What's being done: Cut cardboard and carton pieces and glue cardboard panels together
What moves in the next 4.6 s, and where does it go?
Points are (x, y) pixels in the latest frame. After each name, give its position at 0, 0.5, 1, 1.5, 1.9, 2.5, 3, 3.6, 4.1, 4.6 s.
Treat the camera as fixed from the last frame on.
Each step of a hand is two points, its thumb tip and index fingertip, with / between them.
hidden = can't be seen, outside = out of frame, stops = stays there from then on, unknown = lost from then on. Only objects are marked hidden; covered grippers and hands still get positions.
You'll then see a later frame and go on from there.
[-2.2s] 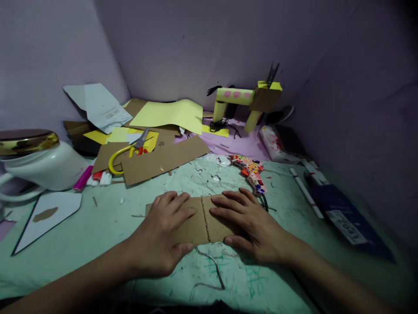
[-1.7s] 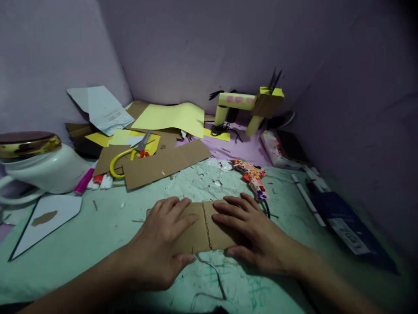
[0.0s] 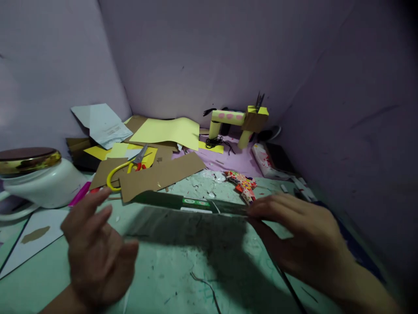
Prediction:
joined cardboard panel with green printed back: (193, 204) (199, 231) (201, 232) (201, 231) (202, 226) (203, 255) (205, 254) (206, 261) (207, 261) (209, 237)
left hand: (135, 229)/(107, 200) (128, 218)/(133, 195) (155, 207)/(153, 199) (158, 209)/(153, 195) (160, 207)/(153, 194) (178, 221)/(176, 217) (187, 227)/(183, 223) (194, 235)/(189, 237) (193, 233)/(188, 236) (194, 220)/(185, 221)
right hand: (254, 218)/(250, 225) (236, 271)/(237, 266) (253, 251)/(254, 241) (259, 241)/(256, 232) (253, 235)/(247, 219) (259, 242)/(253, 221) (220, 238)/(218, 227) (218, 240)/(215, 237) (218, 240)/(215, 240) (222, 226)/(219, 226)

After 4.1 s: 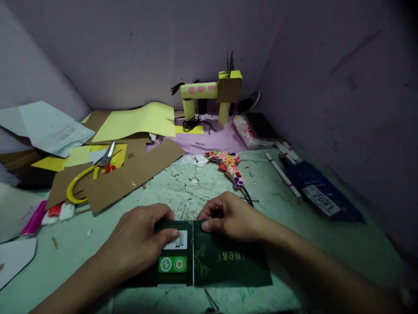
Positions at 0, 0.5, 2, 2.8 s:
joined cardboard panel with green printed back: (193, 253) (186, 231) stops
left hand: (175, 229)/(170, 233) (166, 218)/(156, 221) (156, 262)/(170, 241) (165, 193)/(166, 200)
right hand: (203, 229)/(200, 229) (199, 216)/(194, 218) (212, 261)/(191, 254) (213, 232)/(202, 233)

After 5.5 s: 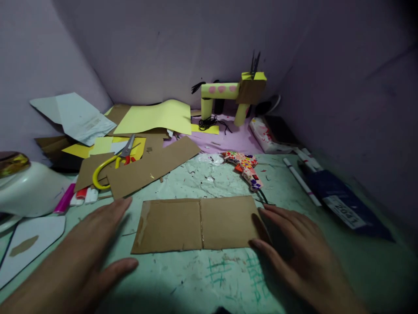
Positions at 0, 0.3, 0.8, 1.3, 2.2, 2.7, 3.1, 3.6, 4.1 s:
right hand: (257, 237)/(259, 213) (251, 246)/(254, 212) (238, 244)/(244, 219) (238, 239)/(230, 220) (220, 251)/(203, 236) (211, 246)/(205, 238) (211, 244)/(204, 237) (213, 243)/(206, 235) (244, 251)/(226, 210)

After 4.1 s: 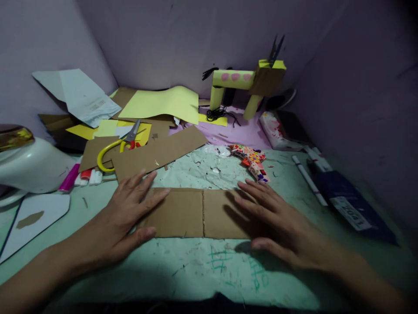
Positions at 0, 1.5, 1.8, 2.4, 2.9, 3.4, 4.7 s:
left hand: (156, 223)/(171, 192) (175, 212)/(183, 189) (183, 223)/(194, 197) (183, 223)/(196, 199) (184, 222)/(196, 199) (182, 228)/(193, 201) (181, 213)/(185, 199)
right hand: (247, 242)/(231, 202) (226, 238)/(216, 198) (225, 240)/(215, 199) (223, 242)/(210, 202) (221, 241)/(206, 208) (215, 231)/(203, 218) (208, 223)/(203, 215)

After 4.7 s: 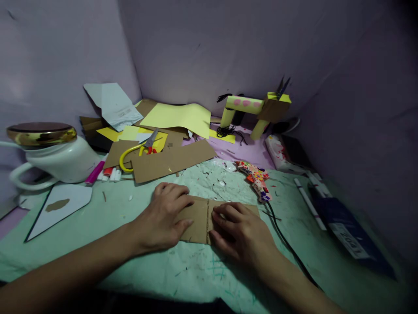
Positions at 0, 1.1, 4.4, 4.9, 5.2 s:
floral hot glue gun: (256, 177) (256, 173) hidden (251, 162) (250, 168)
left hand: (188, 217)/(194, 205) (186, 239)/(198, 211) (188, 246)/(198, 212) (186, 242)/(198, 211) (190, 243)/(199, 211)
right hand: (213, 230)/(209, 222) (252, 179)/(264, 189) unknown

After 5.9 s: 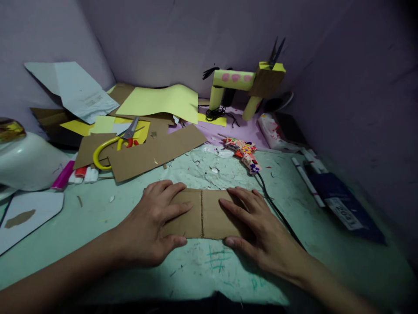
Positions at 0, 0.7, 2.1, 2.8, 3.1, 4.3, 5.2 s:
left hand: (185, 239)/(193, 206) (189, 236)/(195, 206) (189, 237)/(195, 206) (189, 237)/(196, 207) (190, 237)/(196, 207) (173, 198)/(161, 186) (175, 197)/(162, 191)
right hand: (225, 242)/(220, 202) (222, 240)/(218, 203) (223, 243)/(204, 219) (224, 244)/(204, 223) (226, 245)/(206, 224) (235, 208)/(252, 191) (235, 207)/(244, 189)

